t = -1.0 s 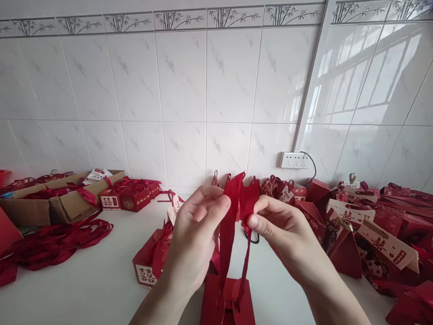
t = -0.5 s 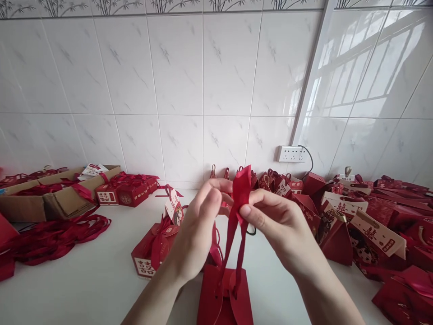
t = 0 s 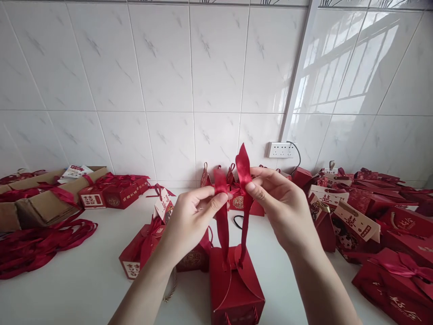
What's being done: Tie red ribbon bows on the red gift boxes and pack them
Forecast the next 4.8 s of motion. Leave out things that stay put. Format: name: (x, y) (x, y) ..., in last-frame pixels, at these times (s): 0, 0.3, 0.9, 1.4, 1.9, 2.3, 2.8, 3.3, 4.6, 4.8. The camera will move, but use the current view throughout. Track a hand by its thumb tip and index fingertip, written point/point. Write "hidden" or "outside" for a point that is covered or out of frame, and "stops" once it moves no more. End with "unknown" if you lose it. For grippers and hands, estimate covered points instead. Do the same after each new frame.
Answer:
red gift box with cord handle: (235, 285) (227, 282) (220, 286) (230, 286) (230, 282) (226, 288) (233, 288) (237, 291) stops
red satin ribbon: (234, 206) (232, 203) (225, 217) (236, 209) (244, 219) (243, 216) (242, 219) (253, 248) (255, 254) (256, 253)
left hand: (229, 194)/(228, 208) (224, 186)/(230, 188) (223, 190)/(217, 200) (244, 208)/(242, 211) (220, 185)/(218, 194) (226, 187)/(227, 192) (227, 207)/(209, 227) unknown
right hand: (246, 183)/(246, 173) (246, 185)/(248, 188) (230, 211)/(238, 211) (236, 194)/(240, 197) (265, 179)/(267, 182) (255, 180)/(255, 185) (248, 197)/(252, 202) (244, 222)/(252, 227) (246, 228)/(248, 227) (250, 229)/(252, 228)

